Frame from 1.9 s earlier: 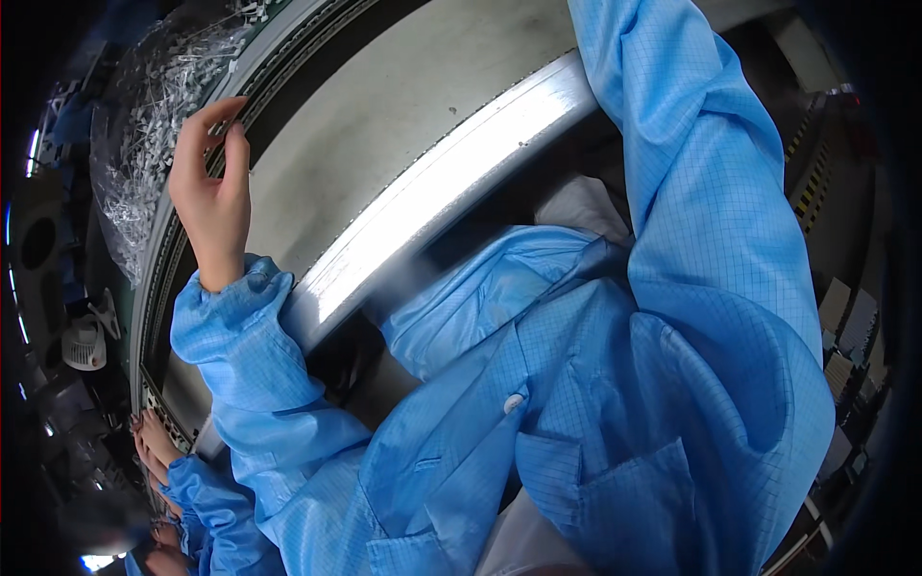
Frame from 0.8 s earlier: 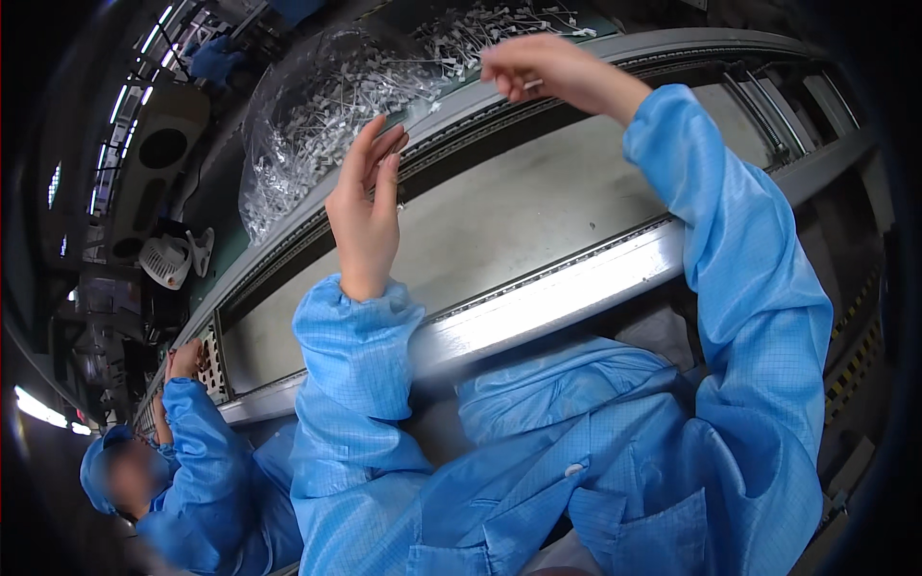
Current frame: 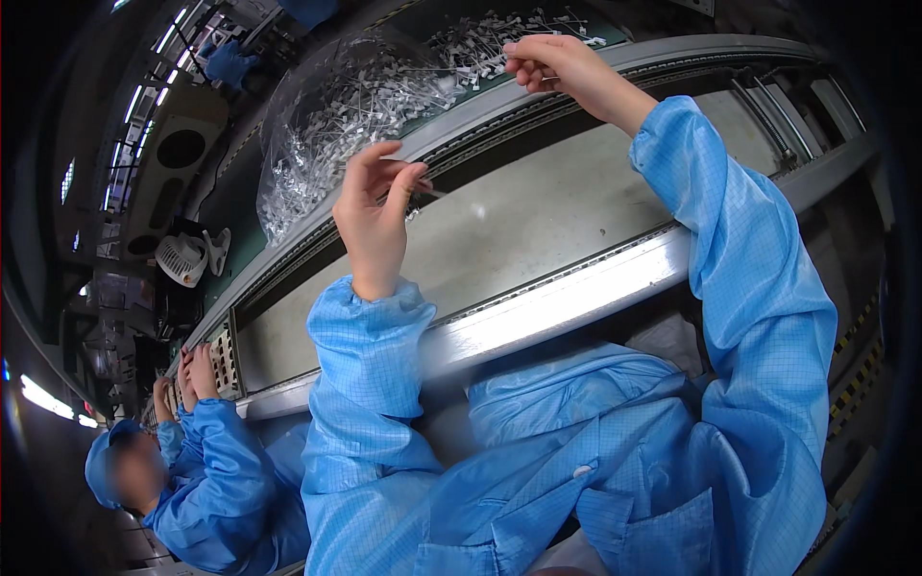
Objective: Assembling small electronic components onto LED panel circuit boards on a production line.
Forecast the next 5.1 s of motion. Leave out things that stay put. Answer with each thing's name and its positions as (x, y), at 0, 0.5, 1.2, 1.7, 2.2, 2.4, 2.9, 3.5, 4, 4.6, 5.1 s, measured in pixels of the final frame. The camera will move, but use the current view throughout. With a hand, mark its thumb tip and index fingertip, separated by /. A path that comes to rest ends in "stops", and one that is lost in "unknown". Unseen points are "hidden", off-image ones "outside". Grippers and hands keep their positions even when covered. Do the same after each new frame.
short white connector wire: (452, 200) (465, 238) (497, 201) (473, 173) (408, 159) (399, 131) (409, 152) (395, 137) (416, 155) (428, 132) (424, 130)
short white connector wire: (486, 62) (483, 64) (493, 83) (489, 90) (498, 74) (480, 38) (467, 47) (479, 123) (455, 95) (497, 64) (536, 39)
left hand: (414, 165)/(400, 146) (466, 201)/(440, 203) (468, 204)/(472, 191) (465, 196)/(465, 180) (420, 173)/(414, 168) (407, 163)/(400, 157) (414, 172)/(410, 171) (411, 163)/(402, 165) (435, 182)/(427, 181) (442, 162)/(435, 160) (445, 161)/(439, 159)
right hand: (504, 49)/(513, 72) (507, 55)/(520, 73) (504, 58)/(520, 77) (504, 61)/(518, 81) (506, 54)/(518, 72) (506, 55)/(513, 73) (515, 55)/(518, 71) (508, 120)/(527, 133) (494, 97)/(496, 108) (520, 96)/(525, 107) (531, 60)/(527, 71)

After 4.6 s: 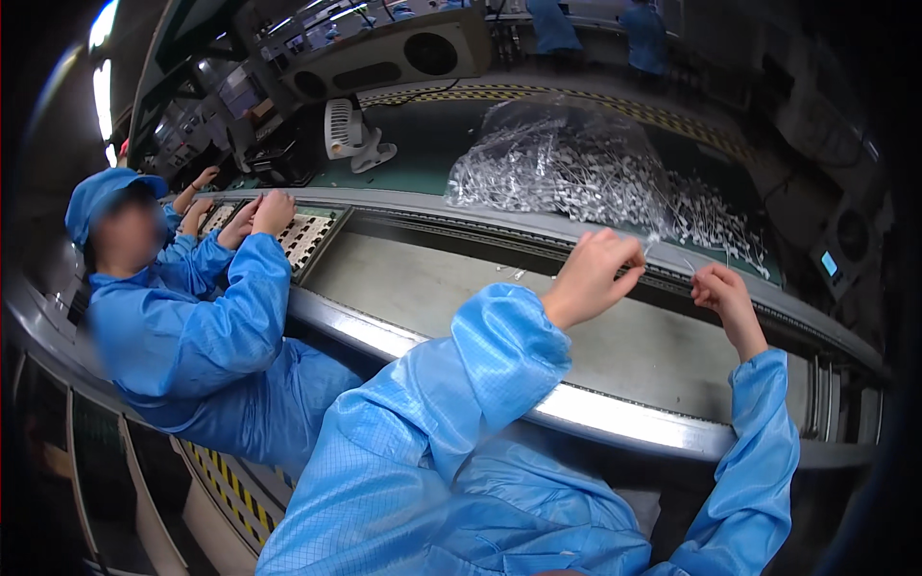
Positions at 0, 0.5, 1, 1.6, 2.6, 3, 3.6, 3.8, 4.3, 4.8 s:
green fixture tray with white circuit panel: (295, 238) (295, 238) (295, 238) (295, 238) (295, 238) (295, 238) (295, 238) (295, 238) (295, 238) (387, 256)
short white connector wire: (711, 242) (744, 248) (687, 256) hidden hidden hidden hidden hidden (668, 282) (678, 279)
right hand: (701, 270)/(696, 279) (731, 259)/(722, 262) (708, 270)/(705, 278) (721, 268)/(716, 279) (717, 266)/(714, 277) (704, 273)/(701, 284) (707, 272)/(701, 283) (701, 281)/(696, 293) (745, 271)/(741, 280) (721, 275)/(721, 272)

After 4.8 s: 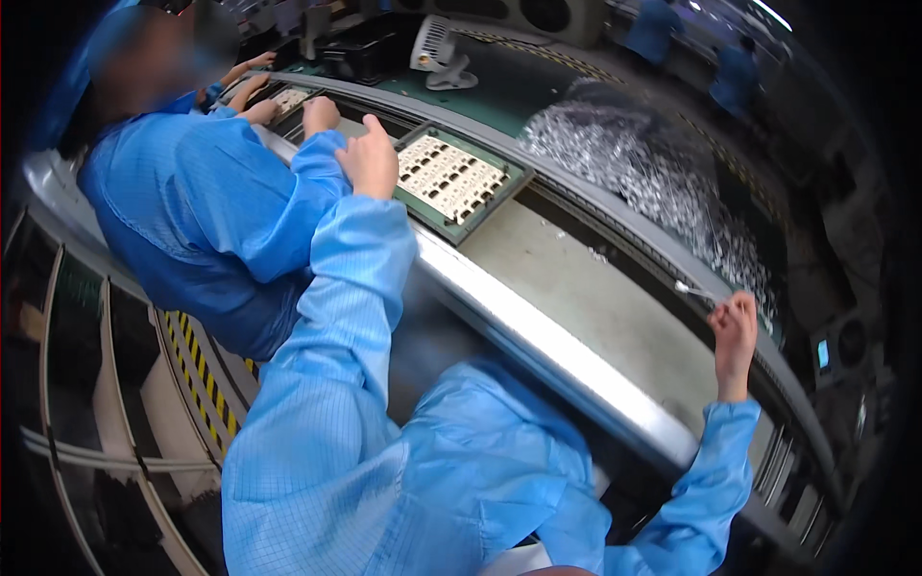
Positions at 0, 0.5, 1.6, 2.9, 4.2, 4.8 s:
green fixture tray with white circuit panel: (448, 177) (438, 175) (643, 317) stops
short white connector wire: (697, 292) (704, 315) (749, 280) (660, 252) stops
left hand: (377, 139)/(372, 128) (373, 123)/(368, 118) (627, 178)/(626, 179) (630, 236)/(630, 233) (607, 245)/(608, 242) (600, 248)/(609, 245)
right hand: (733, 305)/(733, 302) (736, 308)/(734, 306) (748, 293)/(746, 283) (659, 286)/(660, 281) (736, 301)/(745, 306) (773, 291)/(773, 292)

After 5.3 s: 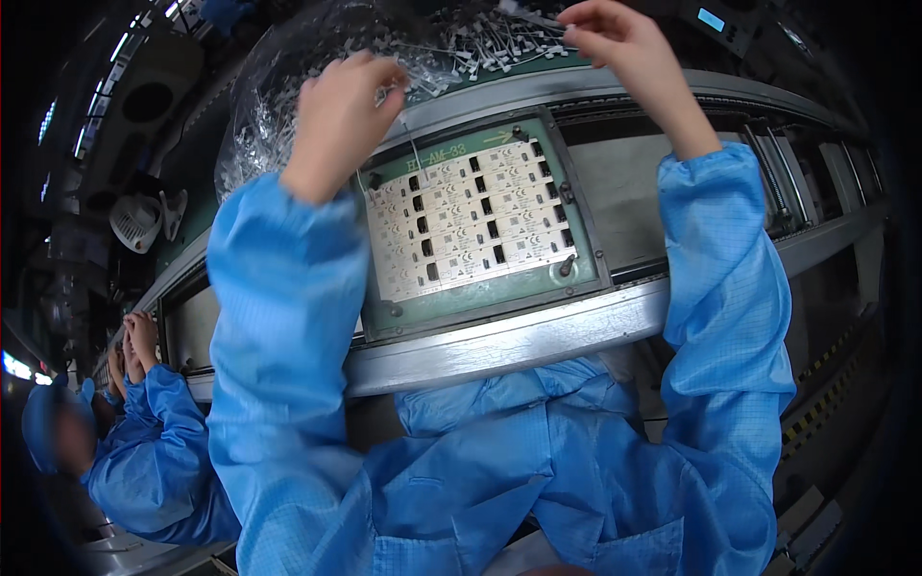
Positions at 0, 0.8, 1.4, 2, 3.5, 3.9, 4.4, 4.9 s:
short white connector wire: (536, 17) (455, 122) (467, 123) stops
short white connector wire: hidden (318, 95) (355, 158) (331, 161) (362, 172) (361, 174) (359, 183) (360, 188)
left hand: (394, 96)/(399, 84) (311, 95)/(313, 84) (344, 150)/(343, 136) (342, 167)/(336, 162) (375, 219)/(376, 216) (373, 222)/(372, 218) (379, 246)/(378, 222) (449, 68)/(455, 58)
right hand: (568, 31)/(562, 27) (502, 127)/(491, 120) (520, 152)/(519, 147) (520, 153)/(516, 147) (506, 52)/(503, 46) (519, 37)/(522, 29) outside/(538, 2) (526, 53)/(525, 49)

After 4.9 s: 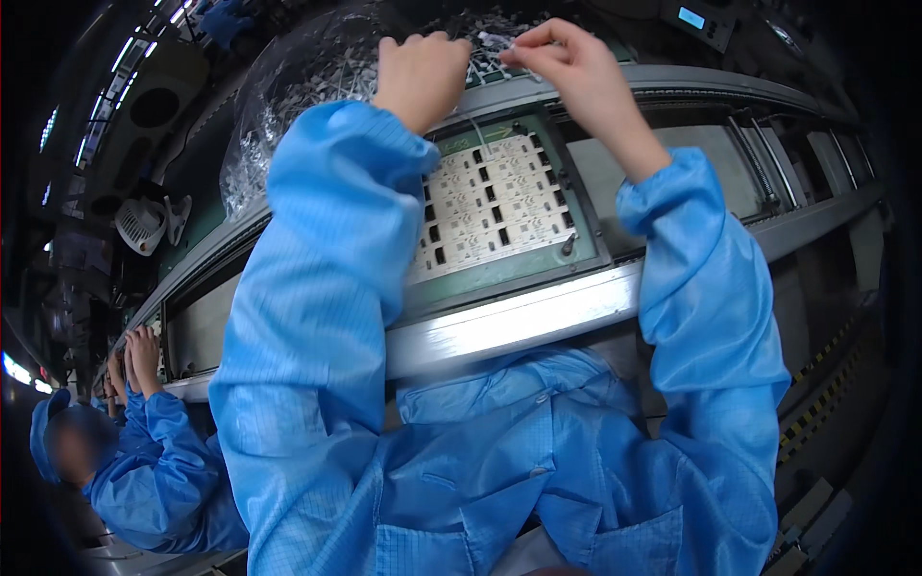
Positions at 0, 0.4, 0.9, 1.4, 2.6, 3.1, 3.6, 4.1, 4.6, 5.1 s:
short white connector wire: (500, 42) (482, 137) (481, 138) (491, 139) stops
short white connector wire: hidden hidden (381, 124) (395, 134) (433, 147) (433, 159) stops
short white connector wire: hidden hidden hidden hidden hidden (532, 66) (491, 156) (507, 154) stops
short white connector wire: hidden hidden hidden hidden hidden hidden hidden (332, 197) (363, 188) (370, 196)
left hand: (455, 71)/(460, 63) (458, 48)/(457, 48) (383, 118)/(393, 110) (425, 168)/(420, 162) (432, 196)/(435, 188) (468, 80)/(473, 64) (419, 49)/(424, 43) (306, 216)/(304, 195) (356, 193)/(357, 184) (363, 202)/(364, 193)
right hand: (526, 54)/(524, 51) (504, 171)/(504, 163) (516, 170)/(515, 166) (544, 96)/(535, 88) outside (556, 71)/(537, 72) (524, 172)/(518, 169) (545, 185)/(540, 180) (553, 185)/(551, 179) (555, 188)/(548, 181)

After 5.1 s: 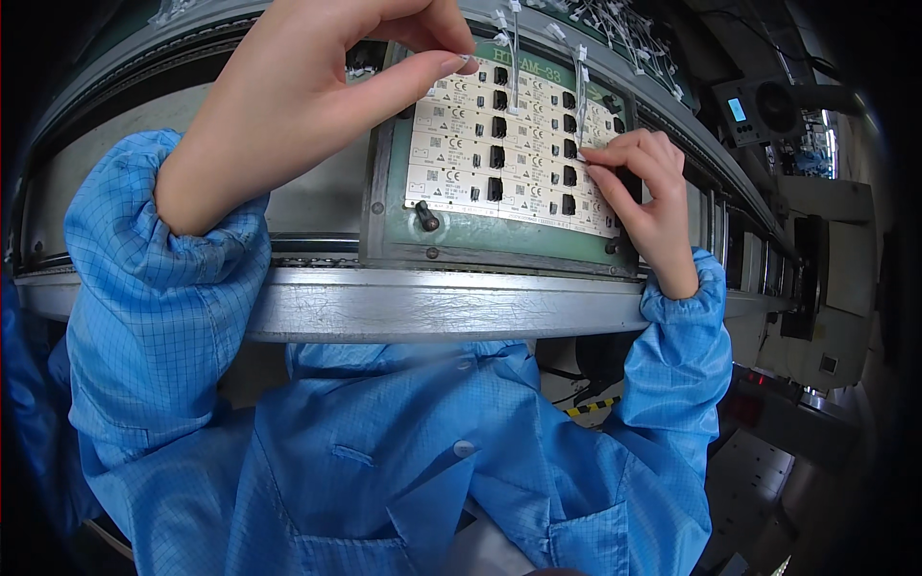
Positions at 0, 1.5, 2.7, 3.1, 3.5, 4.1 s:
short white connector wire: (465, 59) (442, 57) (437, 56) (445, 62) hidden hidden
short white connector wire: hidden hidden (666, 78) (655, 89) (621, 74) (622, 75)
left hand: (452, 60)/(454, 48) (408, 120)/(412, 113) (397, 120)/(400, 107) (402, 148)/(418, 130) outside outside
right hand: (598, 171)/(595, 160) (636, 55)/(644, 50) (680, 59)/(676, 52) (689, 56)/(679, 65) (648, 58)/(632, 51) (639, 84)/(634, 67)

